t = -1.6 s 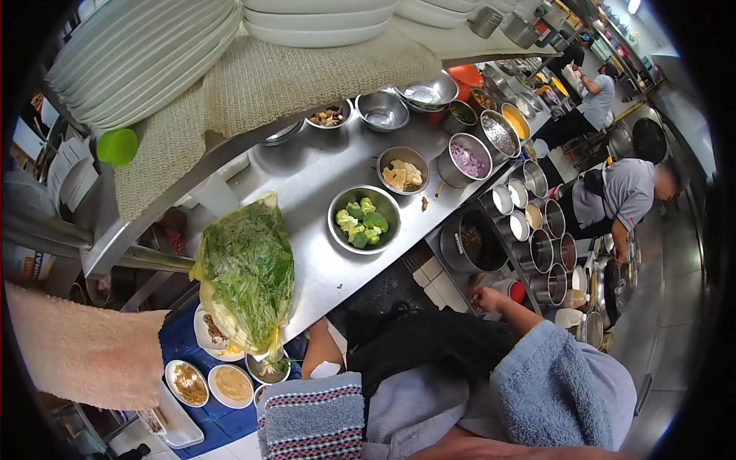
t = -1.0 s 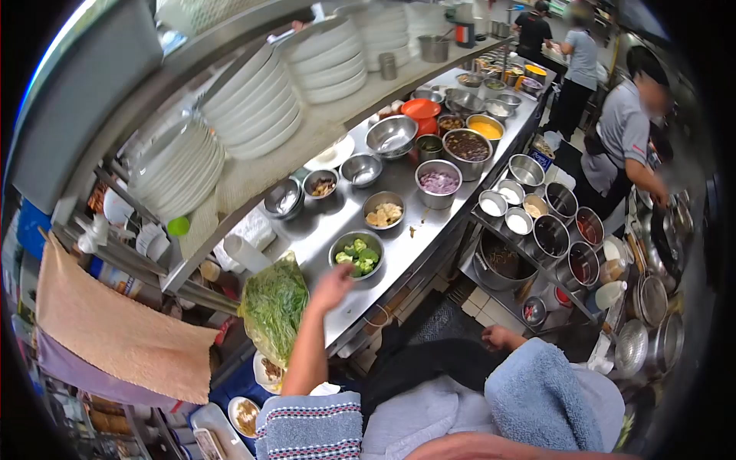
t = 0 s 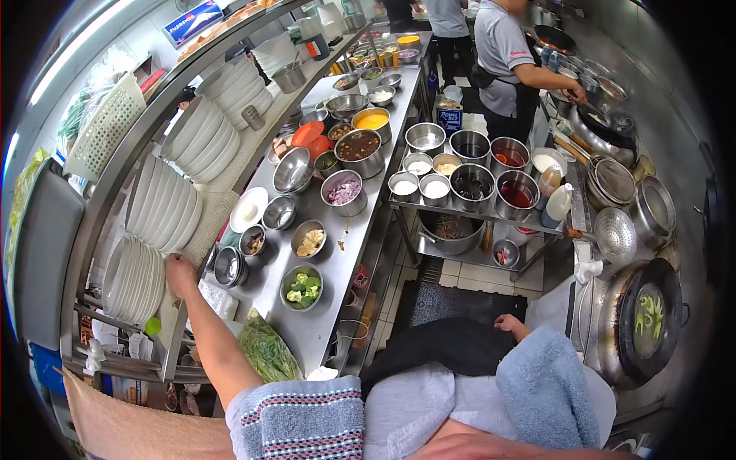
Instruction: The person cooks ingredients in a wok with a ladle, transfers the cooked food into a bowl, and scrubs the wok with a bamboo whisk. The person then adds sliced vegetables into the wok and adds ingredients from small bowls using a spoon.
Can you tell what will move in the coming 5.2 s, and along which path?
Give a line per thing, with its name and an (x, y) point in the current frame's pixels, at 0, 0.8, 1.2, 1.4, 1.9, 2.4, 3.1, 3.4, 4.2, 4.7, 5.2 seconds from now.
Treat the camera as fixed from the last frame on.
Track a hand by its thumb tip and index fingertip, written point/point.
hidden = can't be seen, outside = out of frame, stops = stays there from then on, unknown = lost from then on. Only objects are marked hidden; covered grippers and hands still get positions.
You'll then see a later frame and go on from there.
right hand: (491, 327)/(493, 325) (463, 329)/(462, 327) (473, 329)/(472, 328) (478, 329)/(477, 328) (481, 325)/(481, 325) (475, 321)/(474, 320) (479, 314)/(480, 313) (483, 316)/(483, 315) stops

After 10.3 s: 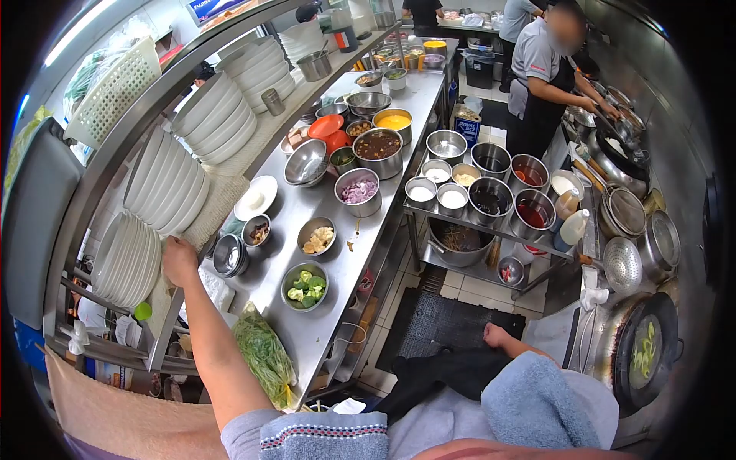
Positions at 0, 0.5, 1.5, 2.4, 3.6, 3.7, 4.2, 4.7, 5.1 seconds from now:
right hand: (484, 338)/(486, 335) (480, 332)/(481, 331) (480, 337)/(481, 337) (482, 329)/(484, 329) (474, 337)/(475, 337) (475, 333)/(476, 333) (468, 335)/(470, 333) (457, 342)/(458, 342) (449, 342)/(452, 343)

